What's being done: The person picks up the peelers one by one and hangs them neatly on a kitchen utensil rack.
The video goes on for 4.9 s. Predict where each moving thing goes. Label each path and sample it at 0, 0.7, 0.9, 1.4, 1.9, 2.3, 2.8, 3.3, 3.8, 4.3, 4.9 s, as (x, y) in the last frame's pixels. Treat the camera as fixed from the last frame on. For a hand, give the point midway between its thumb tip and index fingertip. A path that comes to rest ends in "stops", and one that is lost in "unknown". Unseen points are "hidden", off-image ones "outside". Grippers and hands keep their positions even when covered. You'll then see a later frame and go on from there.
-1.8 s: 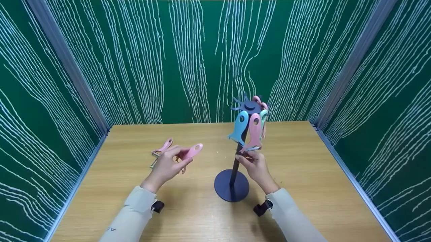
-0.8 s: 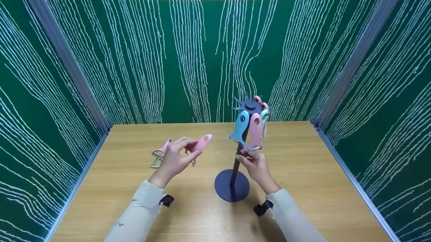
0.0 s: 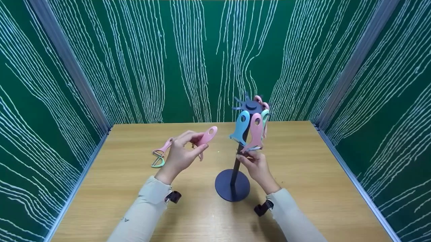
pink peeler: (206, 137) (211, 131) (212, 129) (214, 126) (218, 123) (219, 121) (224, 118) (226, 118) (227, 118) (229, 120) (234, 126)
left hand: (216, 140) (220, 132) (222, 130) (223, 128) (227, 125) (229, 122) (234, 120) (235, 120) (236, 120) (239, 122) (243, 126)

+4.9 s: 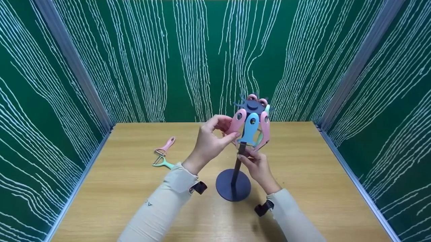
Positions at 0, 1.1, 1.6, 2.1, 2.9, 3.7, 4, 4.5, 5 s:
left hand: (244, 126) (219, 131) (200, 138) (191, 146) (184, 155) (181, 164) (182, 165) (179, 167) (177, 174)

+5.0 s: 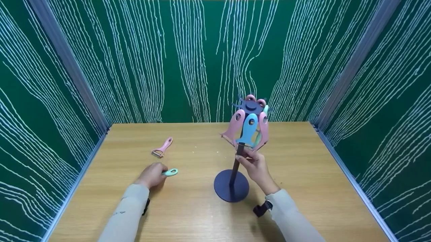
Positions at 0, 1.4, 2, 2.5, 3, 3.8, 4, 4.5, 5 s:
mint green peeler: (168, 173) (176, 157) (186, 148) (192, 143) (196, 138) (201, 128) (202, 125) (208, 117) (214, 112)
left hand: (175, 175) (188, 157) (196, 148) (202, 142) (206, 137) (211, 127) (212, 125) (217, 117) (224, 112)

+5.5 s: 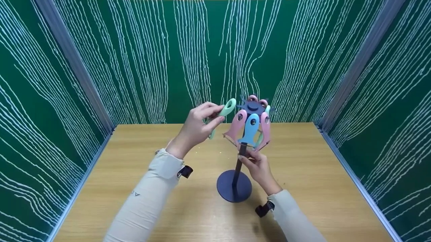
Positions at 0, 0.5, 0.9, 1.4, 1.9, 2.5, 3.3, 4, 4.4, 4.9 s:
mint green peeler: (224, 112) (229, 117) (234, 122) (237, 126) (242, 125) stops
left hand: (233, 112) (238, 117) (242, 123) (246, 126) (244, 129) (227, 131) (202, 132) (187, 140) (184, 143) (181, 146)

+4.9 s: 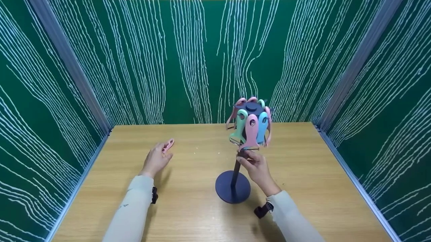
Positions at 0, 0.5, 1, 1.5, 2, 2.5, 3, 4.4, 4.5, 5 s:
pink peeler: (166, 147) (166, 147) (166, 147) (166, 147) (164, 147) (167, 158) (171, 165) (176, 167) stops
left hand: (179, 147) (178, 150) (177, 154) (176, 157) (174, 161) (173, 169) (174, 173) (182, 171) (182, 172) (185, 169)

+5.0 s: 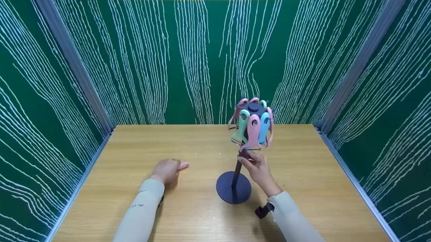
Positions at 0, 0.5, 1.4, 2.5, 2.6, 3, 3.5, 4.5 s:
pink peeler: (181, 167) (181, 167) (183, 156) (194, 139) (196, 137) (200, 131) (208, 123) (219, 112)
left hand: (187, 169) (191, 166) (195, 153) (206, 137) (208, 136) (212, 130) (219, 123) (230, 112)

